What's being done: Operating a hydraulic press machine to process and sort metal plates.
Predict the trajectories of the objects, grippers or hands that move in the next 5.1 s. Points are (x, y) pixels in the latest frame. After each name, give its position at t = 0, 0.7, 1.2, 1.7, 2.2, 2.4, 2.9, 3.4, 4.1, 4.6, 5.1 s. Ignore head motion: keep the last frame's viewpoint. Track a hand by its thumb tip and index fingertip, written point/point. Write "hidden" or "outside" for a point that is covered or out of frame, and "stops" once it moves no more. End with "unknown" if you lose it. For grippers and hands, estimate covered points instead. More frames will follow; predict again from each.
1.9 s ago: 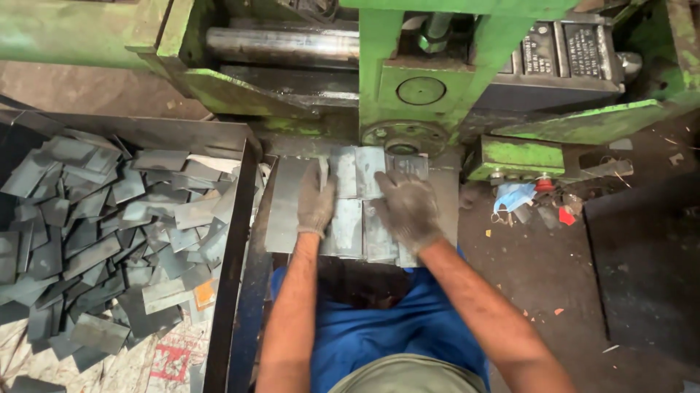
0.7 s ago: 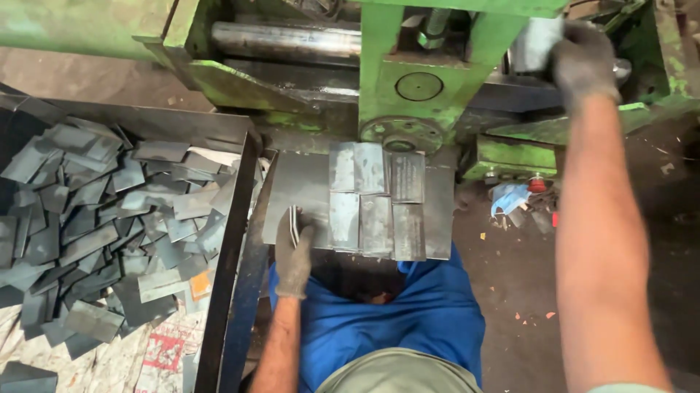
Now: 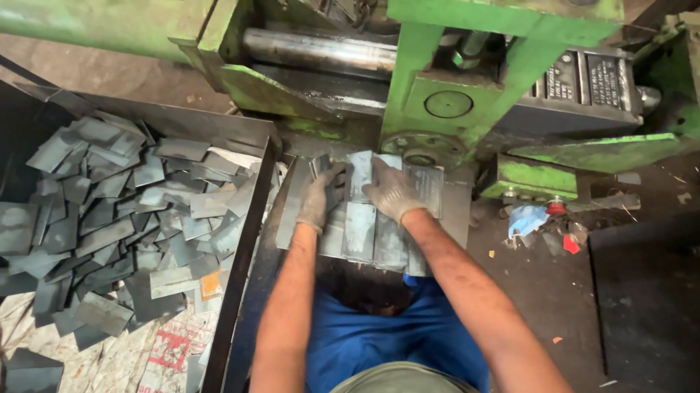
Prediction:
small stack of blank metal plates: (320, 169) (324, 169) (336, 172) (304, 183) (409, 308) (411, 312) (518, 257) (636, 80) (562, 59) hidden hidden
left hand: (329, 170)/(334, 160) (332, 172)/(335, 160) (348, 179)/(343, 162) (330, 185)/(312, 169) (411, 306)/(425, 286) (414, 304)/(428, 285) (419, 304)/(435, 273) (331, 290)/(343, 270) (336, 293)/(347, 270) stops
right hand: (362, 183)/(372, 152) (360, 201)/(355, 146) (377, 215)/(370, 156) (428, 248)/(435, 205) (416, 353)/(412, 272) (420, 352)/(419, 277) (510, 281)/(514, 225) (614, 123)/(638, 26) (558, 98)/(563, 43) unknown

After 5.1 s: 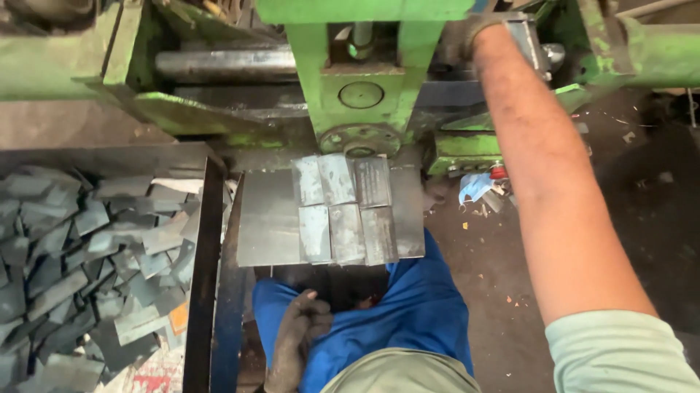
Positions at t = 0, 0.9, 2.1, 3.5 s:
left hand: (303, 320)/(314, 294) (309, 333)/(319, 305) (209, 301)/(191, 295) (208, 308)/(188, 303)

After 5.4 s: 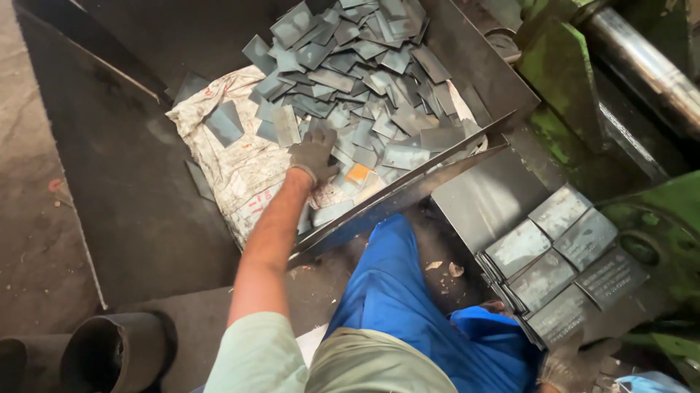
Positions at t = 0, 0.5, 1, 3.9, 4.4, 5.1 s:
left hand: (336, 170)/(329, 128) (337, 95)/(316, 66) (358, 95)/(354, 53) (371, 71)/(374, 44) (311, 163)/(297, 148) (290, 220)/(328, 194)

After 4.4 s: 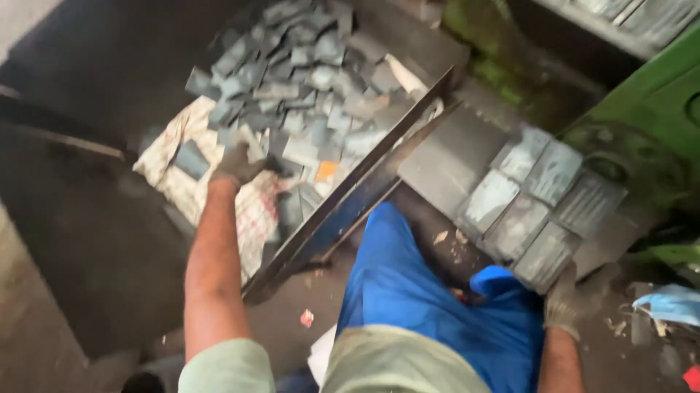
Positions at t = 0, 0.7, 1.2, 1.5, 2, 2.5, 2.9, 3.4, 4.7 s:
bunch of grey blank metal plates: hidden (293, 212) (291, 209) (293, 209) (296, 169) (484, 205) (521, 261) (475, 291) (500, 277)
left hand: (274, 164)/(258, 154) (271, 225)/(299, 190) (274, 225)/(282, 201) (281, 216)/(288, 201) (294, 165)/(296, 146) (473, 193)/(514, 181) (490, 232)/(533, 240) (483, 304)/(498, 271) (490, 256)/(524, 276)
right hand: (567, 260)/(611, 263) (568, 261)/(615, 260) (564, 255)/(610, 259) (566, 260)/(612, 264) (573, 269)/(614, 270) (579, 302)/(578, 286) (539, 302)/(555, 277) (454, 329)/(500, 267) (467, 318)/(528, 236)

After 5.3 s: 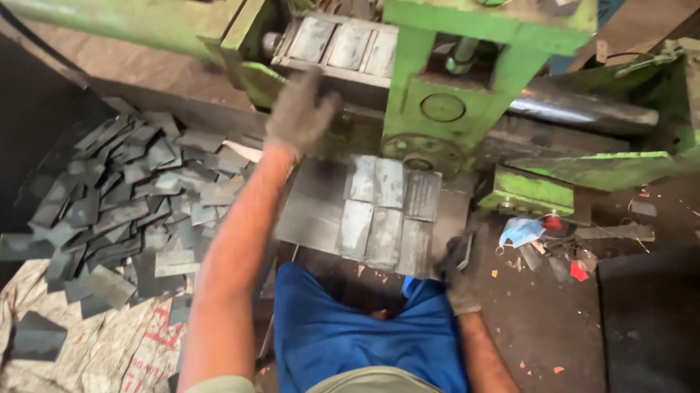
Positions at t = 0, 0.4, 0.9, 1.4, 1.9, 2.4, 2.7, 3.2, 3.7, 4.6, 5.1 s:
bunch of grey blank metal plates: (465, 253) (452, 255) (451, 258) (449, 258) (456, 255) (452, 253) (449, 254) (451, 261) stops
blue-grey metal plate: (311, 39) (311, 38) (314, 35) (299, 113) (350, 224) (359, 229) stops
grey metal plate with rust spot: (349, 47) (349, 47) (349, 47) (349, 47) (349, 47) (349, 47) (349, 47) (353, 47) (352, 179) (391, 238) (393, 240)
left hand: (334, 101)/(322, 72) (320, 54)/(297, 31) (320, 50)/(299, 31) (284, 120)/(285, 108) (335, 233)/(327, 213) (347, 232)/(341, 211) (343, 115)/(323, 86) (364, 54)/(341, 52) (339, 189)/(346, 181) (391, 269)/(397, 203) (394, 268)/(403, 212)
right hand: (455, 246)/(464, 237) (435, 263)/(470, 229) stops

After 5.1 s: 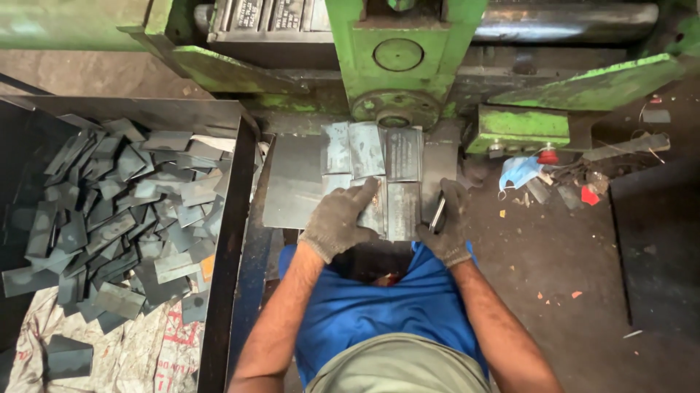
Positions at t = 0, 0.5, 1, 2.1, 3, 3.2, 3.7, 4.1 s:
bunch of grey blank metal plates: (436, 213) (438, 210) (439, 215) (436, 210) (444, 198) (439, 185) (262, 91) (216, 8)
grey metal plate with dark patch: (319, 15) (317, 3) hidden (401, 211) (396, 206) stops
left hand: (372, 236)/(372, 175) (323, 7)/outside (282, 11)/(277, 16) (406, 248)/(401, 181) (348, 200)/(319, 151) (257, 174)/(215, 153) (238, 164)/(235, 168) (231, 162)/(226, 167)
right hand: (421, 224)/(445, 182) (421, 221)/(448, 181) (422, 227)/(448, 186) (420, 218)/(442, 179) (434, 198)/(452, 172) (414, 196)/(448, 148) (257, 127)/(242, 49) (225, 44)/outside

